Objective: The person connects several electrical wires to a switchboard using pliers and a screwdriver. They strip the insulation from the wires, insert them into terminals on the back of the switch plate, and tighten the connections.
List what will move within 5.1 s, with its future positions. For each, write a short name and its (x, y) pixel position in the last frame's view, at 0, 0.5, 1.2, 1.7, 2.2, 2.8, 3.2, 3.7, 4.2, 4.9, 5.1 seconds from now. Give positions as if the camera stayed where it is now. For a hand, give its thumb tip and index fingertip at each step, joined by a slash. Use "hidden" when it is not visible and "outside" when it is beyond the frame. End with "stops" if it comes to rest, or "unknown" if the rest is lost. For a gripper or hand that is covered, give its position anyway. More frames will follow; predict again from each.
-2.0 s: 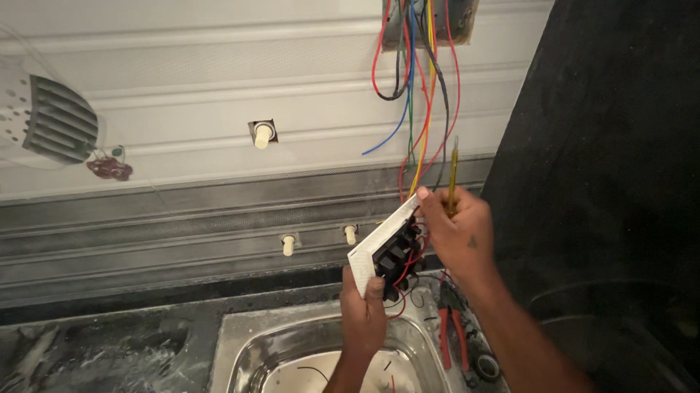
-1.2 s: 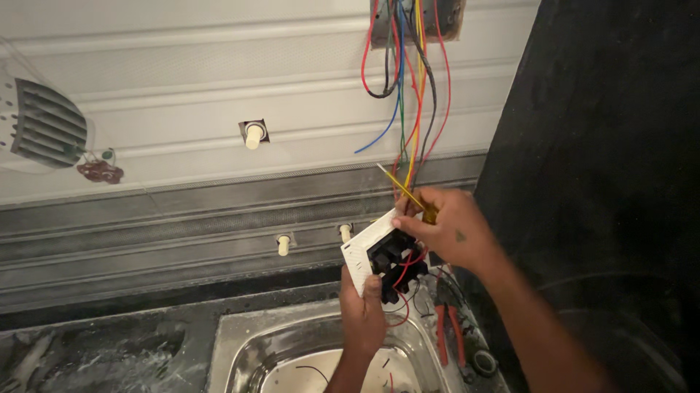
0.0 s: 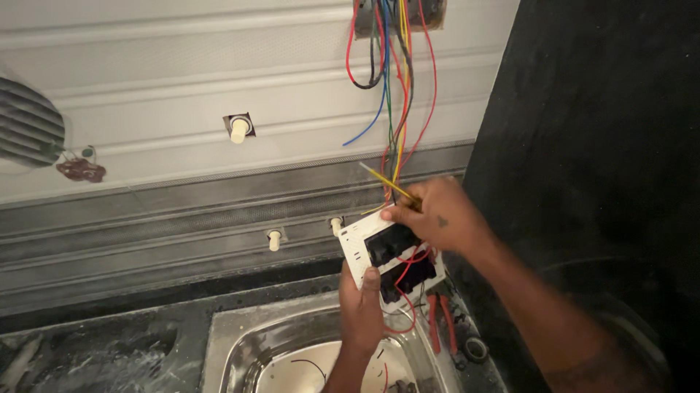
white switch plate with black modules: (393, 258) (396, 259) (398, 261) (383, 248) (374, 242) (364, 231) (356, 228) (351, 228) stops
yellow screwdriver: (394, 187) (399, 190) (386, 190) (420, 197) (445, 206) (434, 218) (427, 223) (416, 227) (419, 233) stops
long black wire: (410, 100) (402, 102) (392, 113) (431, 86) stops
left hand: (370, 266)/(368, 247) (367, 265)/(371, 248) (363, 260)/(371, 246) (343, 250)/(359, 238) (342, 245)/(349, 232) (346, 246)/(345, 239) (342, 246)/(339, 246) (336, 245)/(332, 247) stops
right hand: (384, 218)/(405, 218) (392, 219)/(398, 216) (389, 216)/(396, 212) (428, 210)/(427, 200) (437, 213)/(448, 202) (430, 226)/(445, 210) (420, 233)/(439, 217) (418, 238)/(431, 229) (417, 239)/(428, 231) (424, 240)/(432, 229) (425, 240)/(431, 230)

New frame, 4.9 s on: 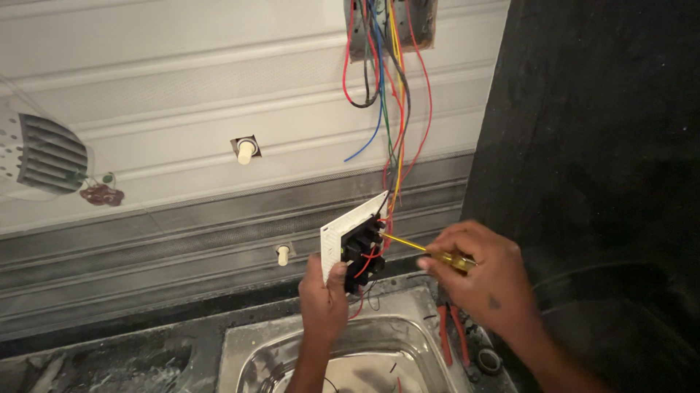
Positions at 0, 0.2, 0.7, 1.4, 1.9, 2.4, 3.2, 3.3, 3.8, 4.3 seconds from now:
white switch plate with black modules: (357, 243) (356, 238) (358, 234) (365, 236) (362, 237) (372, 249) (365, 251) (368, 250) stops
yellow screwdriver: (429, 251) (426, 248) (432, 241) (432, 241) (478, 213) (428, 178) (470, 201) (445, 199) (439, 242) (436, 240)
long black wire: (409, 109) (409, 109) (409, 109) (409, 109) (409, 109) (414, 104) (397, 120) stops
left hand: (339, 261)/(337, 263) (340, 257)/(335, 263) (343, 253)/(338, 259) (351, 252)/(345, 257) (348, 253)/(342, 260) (355, 261)/(353, 259) (337, 262)/(341, 247) (339, 261)/(342, 246) (342, 258)/(345, 245) (344, 258)/(346, 251)
right hand: (426, 252)/(434, 240) (427, 252)/(434, 241) (439, 242)/(439, 240) (444, 246)/(444, 241) (440, 250)/(454, 247) (386, 212)/(394, 211) (461, 212)/(459, 184) (452, 220)/(447, 198) (442, 246)/(444, 233) (440, 241)/(445, 232)

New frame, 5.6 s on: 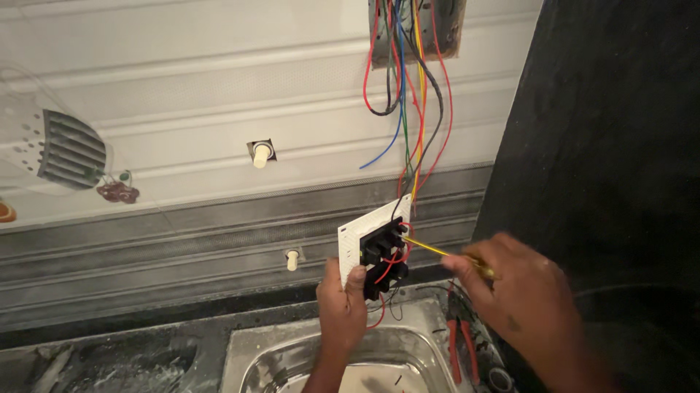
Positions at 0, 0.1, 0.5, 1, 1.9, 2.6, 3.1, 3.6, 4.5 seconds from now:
white switch plate with black modules: (376, 249) (375, 247) (377, 251) (375, 248) (386, 255) (384, 254) (376, 258) (369, 250) (369, 262)
yellow screwdriver: (446, 254) (444, 255) (447, 260) (441, 256) (448, 263) (442, 258) (438, 258) (431, 254) (447, 269)
left hand: (359, 266)/(356, 265) (356, 264)/(354, 265) (360, 265)/(359, 264) (360, 262)/(356, 264) (369, 261)/(365, 256) (368, 253)/(361, 251) (360, 255)/(350, 258) (353, 250)/(341, 251) (345, 265)/(348, 260)
right hand: (442, 263)/(462, 256) (438, 264)/(460, 251) (443, 266)/(461, 258) (440, 263)/(454, 260) (449, 272)/(458, 267) (447, 271)/(453, 262) (438, 273)/(451, 262) (438, 253)/(445, 261) (444, 280)/(455, 259)

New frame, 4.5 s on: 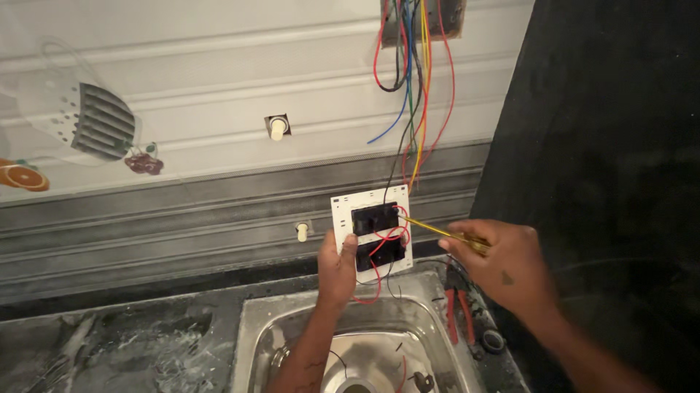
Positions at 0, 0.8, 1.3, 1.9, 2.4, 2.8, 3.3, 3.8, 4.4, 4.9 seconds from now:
white switch plate with black modules: (374, 233) (381, 232) (380, 229) (380, 227) (382, 224) (379, 223) (381, 219) (373, 234) stops
yellow screwdriver: (446, 234) (445, 235) (442, 232) (434, 231) (437, 234) (432, 236) (437, 232) (444, 240) (436, 239) (436, 237)
left hand: (351, 235)/(354, 231) (363, 232)/(360, 234) (361, 231)/(360, 232) (366, 231)/(355, 237) (370, 234)/(356, 238) (364, 232)/(353, 236) (370, 230)/(357, 230) (353, 237)/(353, 234) stops
right hand: (443, 243)/(454, 225) (441, 245)/(447, 228) (438, 243)/(445, 228) (445, 249)/(445, 232) (442, 237)/(451, 245) (439, 243)/(445, 244) (441, 235)/(446, 236) (437, 251)/(447, 237) (430, 243)/(440, 237) (435, 243)/(440, 230)

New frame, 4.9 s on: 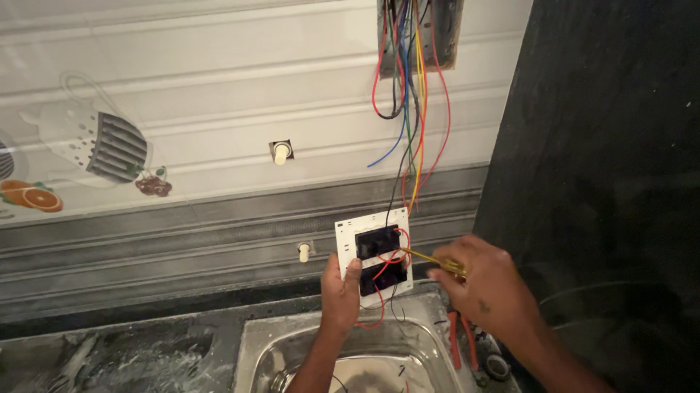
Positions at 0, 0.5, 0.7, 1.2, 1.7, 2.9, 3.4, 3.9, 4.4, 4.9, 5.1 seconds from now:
white switch plate with black modules: (375, 257) (361, 248) (362, 242) (364, 238) (360, 237) (392, 219) (393, 216) (396, 218) (393, 215) (385, 209) (389, 208)
yellow screwdriver: (435, 260) (449, 208) (426, 172) (404, 158) (414, 149) (430, 147) (434, 148) (439, 150) (442, 152) (458, 194) (471, 200)
green wire: (409, 133) (409, 133) (409, 133) (411, 126) (406, 110) (434, 105) (437, 106) (438, 109) (447, 106) (452, 108) (452, 108)
left hand: (356, 259)/(358, 256) (334, 250)/(339, 240) (326, 245)/(336, 234) (324, 244)/(338, 235) (324, 239)/(335, 231) (354, 218)/(368, 210) (356, 217)/(370, 210) (360, 219)/(374, 211) (360, 216)/(368, 205) (358, 213)/(360, 201) (364, 212)/(367, 201)
right hand: (434, 267)/(439, 253) (443, 229)/(454, 222) (409, 192)/(414, 184) (399, 170)/(409, 170) (404, 155)/(412, 167) (415, 174)/(427, 176) (418, 168)/(431, 174) (419, 180)/(428, 181) (420, 184)/(421, 186) (465, 213)/(464, 186) (466, 208)/(483, 191)

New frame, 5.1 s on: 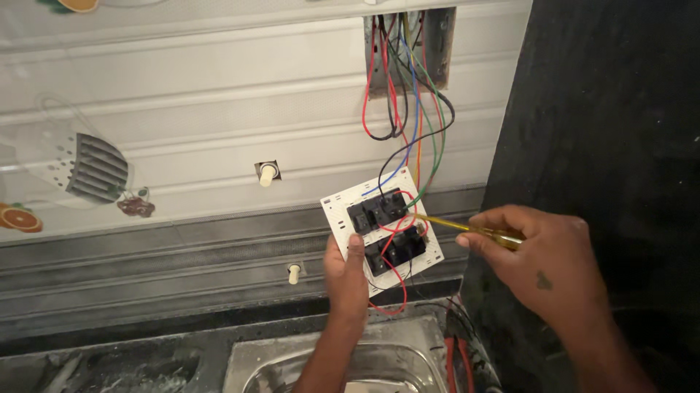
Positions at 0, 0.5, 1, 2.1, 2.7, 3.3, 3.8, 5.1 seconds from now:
white switch plate with black modules: (382, 231) (385, 229) (388, 229) (371, 229) (366, 232) (361, 231) stops
yellow screwdriver: (466, 228) (465, 222) (452, 221) (436, 225) (432, 230) (426, 233) (424, 242) (425, 244)
left hand: (356, 235)/(359, 223) (360, 233)/(362, 222) (367, 234)/(369, 224) (351, 234)/(353, 225) (349, 235)/(349, 233) (344, 234)/(342, 234) (341, 229)/(333, 226) (348, 232)/(330, 234)
right hand: (461, 237)/(478, 218) (459, 233)/(471, 213) (446, 231)/(470, 221) (435, 233)/(450, 224) (433, 238)/(446, 227) (431, 235)/(446, 235) (426, 245)/(432, 258) (428, 248)/(436, 249)

